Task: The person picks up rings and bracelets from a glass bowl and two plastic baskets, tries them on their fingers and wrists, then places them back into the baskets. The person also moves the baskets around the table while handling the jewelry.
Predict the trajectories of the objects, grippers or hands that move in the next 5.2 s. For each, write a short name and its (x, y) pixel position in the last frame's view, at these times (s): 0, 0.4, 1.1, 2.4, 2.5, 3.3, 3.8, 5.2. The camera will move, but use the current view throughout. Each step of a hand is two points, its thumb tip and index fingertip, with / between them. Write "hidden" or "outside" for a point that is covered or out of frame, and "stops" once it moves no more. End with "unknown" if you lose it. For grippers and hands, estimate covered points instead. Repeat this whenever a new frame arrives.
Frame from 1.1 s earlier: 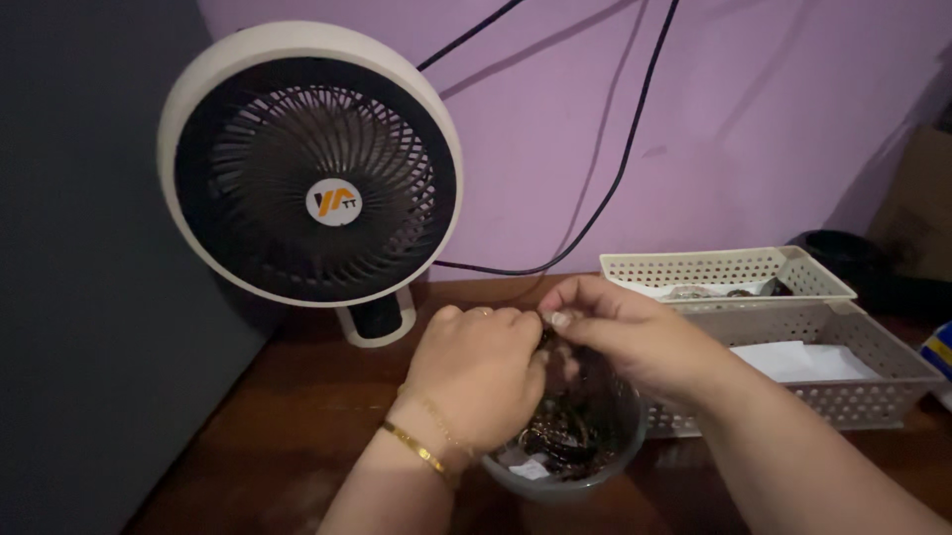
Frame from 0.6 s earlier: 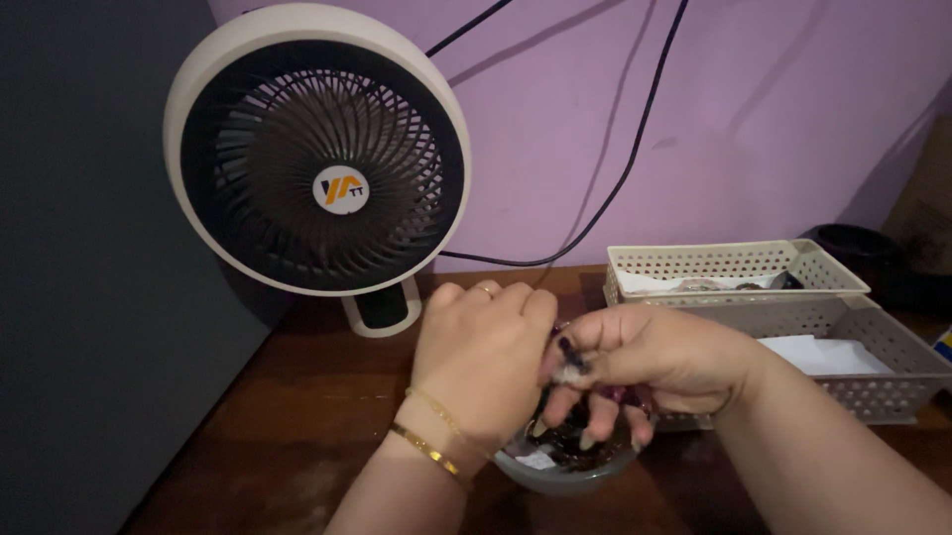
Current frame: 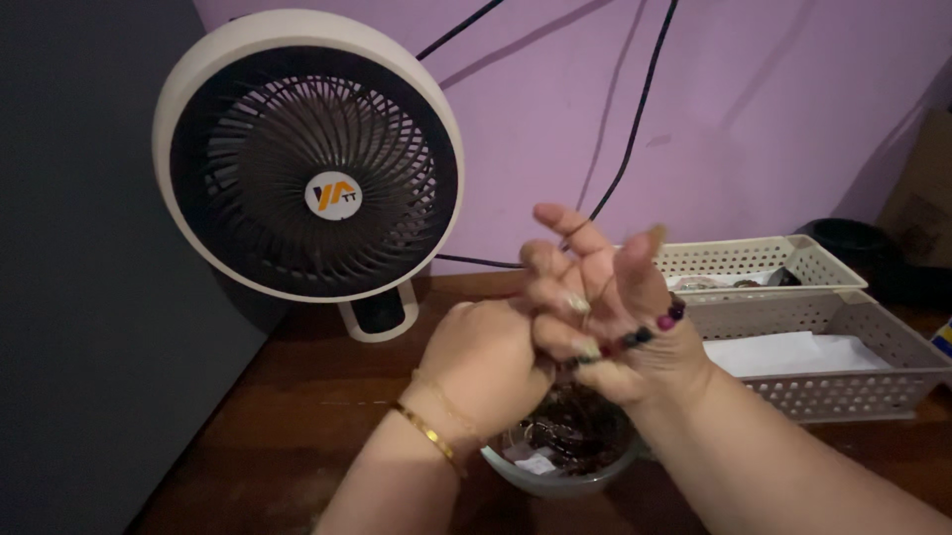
dark multicolored beaded bracelet: (637, 336) (629, 314) (677, 334) (663, 395) (667, 395) (668, 399) (623, 391) (716, 412)
left hand: (551, 363)/(544, 347) (581, 376)/(567, 354) (531, 375)/(514, 355) (509, 393)/(502, 368) (509, 393)/(501, 367) (491, 362)/(495, 356) (482, 362)/(490, 352) (535, 326)/(549, 293)
right hand: (664, 239)/(545, 219) (608, 216)/(579, 201) (536, 323)/(524, 303) (554, 421)/(535, 408) (564, 415)/(540, 394) (537, 406)/(532, 383) (563, 404)/(559, 398) (540, 388)/(554, 362)

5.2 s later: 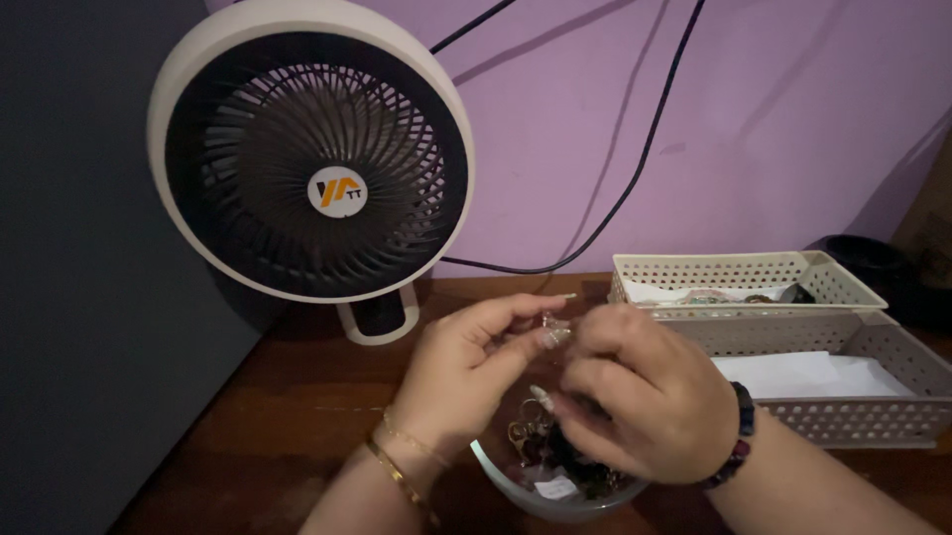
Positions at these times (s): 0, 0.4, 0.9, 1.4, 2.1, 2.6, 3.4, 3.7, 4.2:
dark multicolored beaded bracelet: (739, 437) (734, 441) (718, 456) (728, 464) (727, 455) (729, 427) (727, 396) (703, 400) (696, 403)
small silver ring: (550, 322) (543, 319) (571, 321) (620, 333) (623, 327) hidden hidden hidden hidden
left hand: (546, 337)/(560, 303) (549, 339)/(551, 307) (563, 340)/(545, 267) (614, 347)/(604, 279) (606, 345)/(587, 252) (501, 329)/(516, 295) (506, 363)/(507, 359) stops
right hand: (550, 403)/(567, 376) (554, 457)/(565, 423) (534, 495)/(538, 455) (557, 515)/(528, 459) (544, 509)/(522, 442) (555, 375)/(558, 359) (602, 428)/(627, 395) (581, 441)/(600, 408) (615, 451)/(626, 411)

